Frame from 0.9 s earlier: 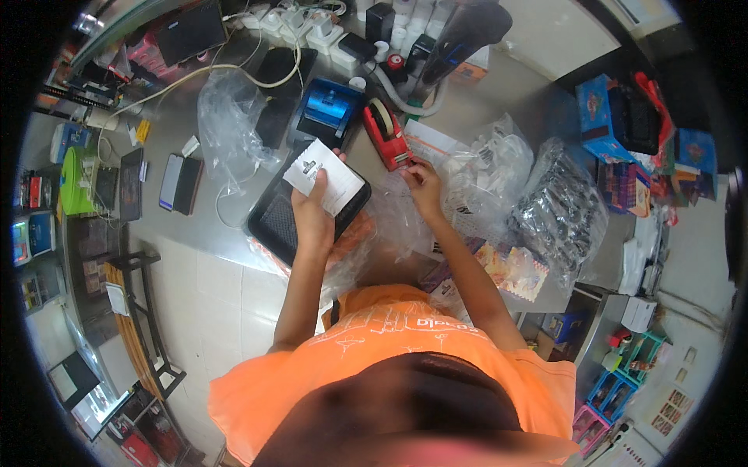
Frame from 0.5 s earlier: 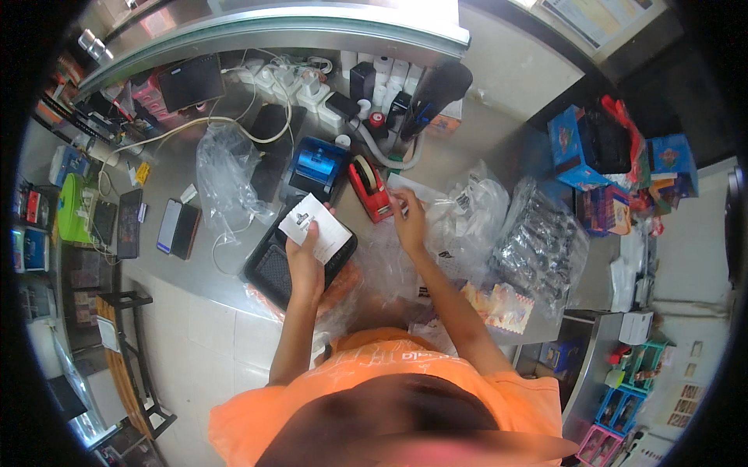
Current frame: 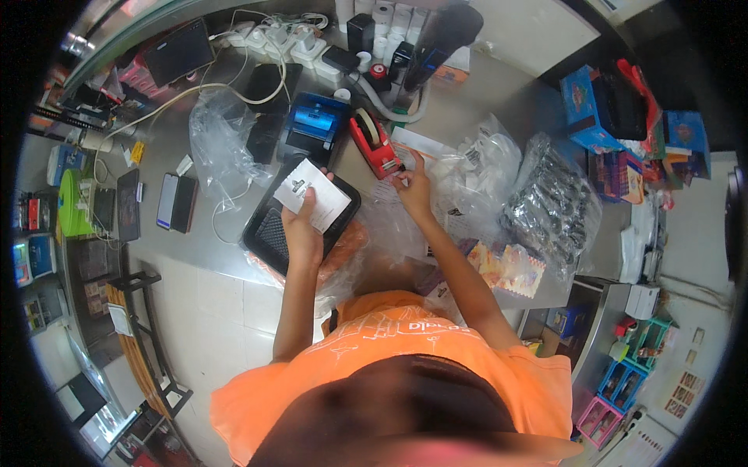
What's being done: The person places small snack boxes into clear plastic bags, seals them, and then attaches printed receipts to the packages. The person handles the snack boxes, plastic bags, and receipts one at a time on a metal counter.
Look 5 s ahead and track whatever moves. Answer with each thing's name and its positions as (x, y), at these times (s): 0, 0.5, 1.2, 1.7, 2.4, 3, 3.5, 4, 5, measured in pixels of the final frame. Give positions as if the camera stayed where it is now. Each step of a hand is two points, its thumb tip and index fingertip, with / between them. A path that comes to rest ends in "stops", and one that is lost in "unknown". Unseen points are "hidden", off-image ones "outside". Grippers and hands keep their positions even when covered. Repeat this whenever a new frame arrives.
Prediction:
white printed receipt: (312, 195) (347, 186) (446, 302) (535, 292) (537, 273) (509, 316) (511, 319) (508, 312) (519, 314)
snack box in clear plastic bag: (519, 271) (519, 271) (519, 271) (519, 271) (519, 271) (519, 271) (519, 271) (519, 271) (504, 283)
left hand: (313, 187)/(309, 171) (347, 180)/(347, 156) (433, 283)/(460, 272) (522, 266)/(521, 256) (521, 258)/(518, 249) (487, 318)/(480, 299) (489, 320)/(482, 300) (481, 310)/(476, 287) (499, 316)/(516, 306)
right hand: (394, 175)/(413, 148) (386, 221)/(419, 172) (465, 275)/(510, 239) (493, 300)/(489, 298) (524, 267)/(525, 267) (517, 305)/(516, 303) (516, 308)/(519, 308) (512, 300)/(515, 299) (518, 295)/(516, 295)

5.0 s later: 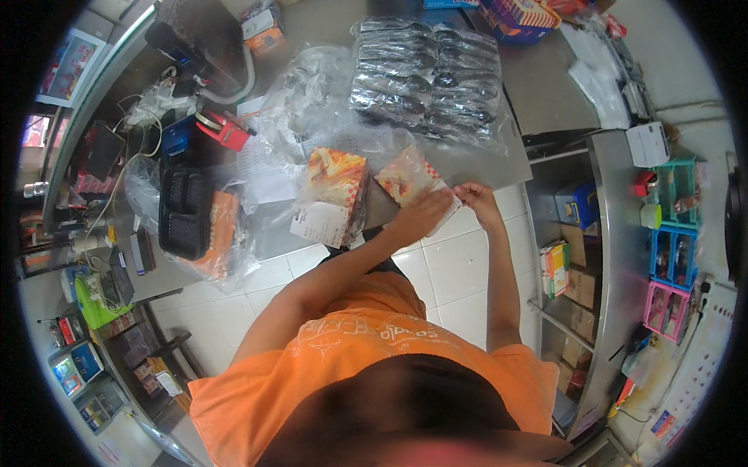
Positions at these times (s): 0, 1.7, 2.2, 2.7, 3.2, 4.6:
white printed receipt: (445, 208) (293, 6) (284, 3) outside outside hidden
snack box in clear plastic bag: (410, 181) outside (292, 5) outside outside hidden
snack box in clear plastic bag: (334, 190) (204, 110) (238, 39) outside (356, 2) hidden
left hand: (439, 224)/(452, 203) (212, 155)/(217, 124) (241, 67)/(245, 57) outside (319, 2)/(315, 4) (184, 278)/(185, 271)
right hand: (454, 191)/(455, 192) outside outside outside (374, 3)/(377, 7) (184, 260)/(184, 260)

